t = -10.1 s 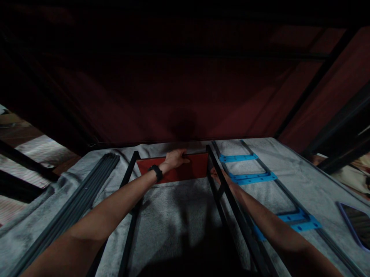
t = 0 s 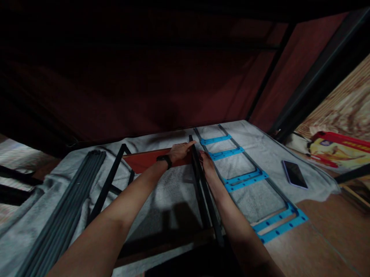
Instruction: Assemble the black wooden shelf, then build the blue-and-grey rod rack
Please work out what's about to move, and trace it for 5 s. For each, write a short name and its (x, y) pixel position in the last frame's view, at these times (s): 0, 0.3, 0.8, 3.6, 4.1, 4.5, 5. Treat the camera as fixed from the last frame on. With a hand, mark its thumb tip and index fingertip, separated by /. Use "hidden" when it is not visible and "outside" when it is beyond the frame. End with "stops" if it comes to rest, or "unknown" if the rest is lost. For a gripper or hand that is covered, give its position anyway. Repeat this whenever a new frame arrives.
right hand: (201, 151)/(198, 153) (225, 206)/(219, 205) (223, 229)/(222, 235) (119, 218)/(113, 225) (195, 135)/(198, 134) (197, 142)/(200, 144) (198, 144)/(201, 146)

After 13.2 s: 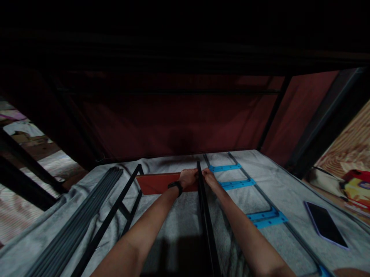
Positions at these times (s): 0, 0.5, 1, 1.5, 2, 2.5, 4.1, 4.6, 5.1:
black metal side frame: (205, 215) (205, 215) (205, 215) (205, 215) (205, 215) (205, 214) (198, 203) stops
black metal side frame: (120, 211) (120, 211) (120, 211) (120, 211) (120, 211) (112, 229) (118, 234) (121, 231) (124, 228)
left hand: (198, 177)/(197, 177) (198, 177)/(198, 176) (198, 177)/(198, 177) (195, 178)/(195, 176) (189, 181)/(191, 172) (132, 176)/(135, 170) (120, 189)/(119, 189) unknown

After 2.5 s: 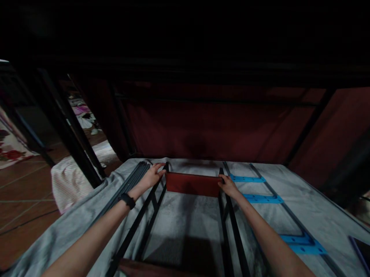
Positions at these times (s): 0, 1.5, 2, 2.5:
black metal side frame: (230, 219) (223, 206) stops
black metal side frame: (146, 213) (149, 219) (151, 217) (153, 215)
left hand: (164, 171)/(166, 166) (152, 180)/(151, 180) unknown
right hand: (219, 183)/(218, 176) (178, 178)/(175, 173) (174, 177)/(172, 177) (174, 178)/(172, 178)

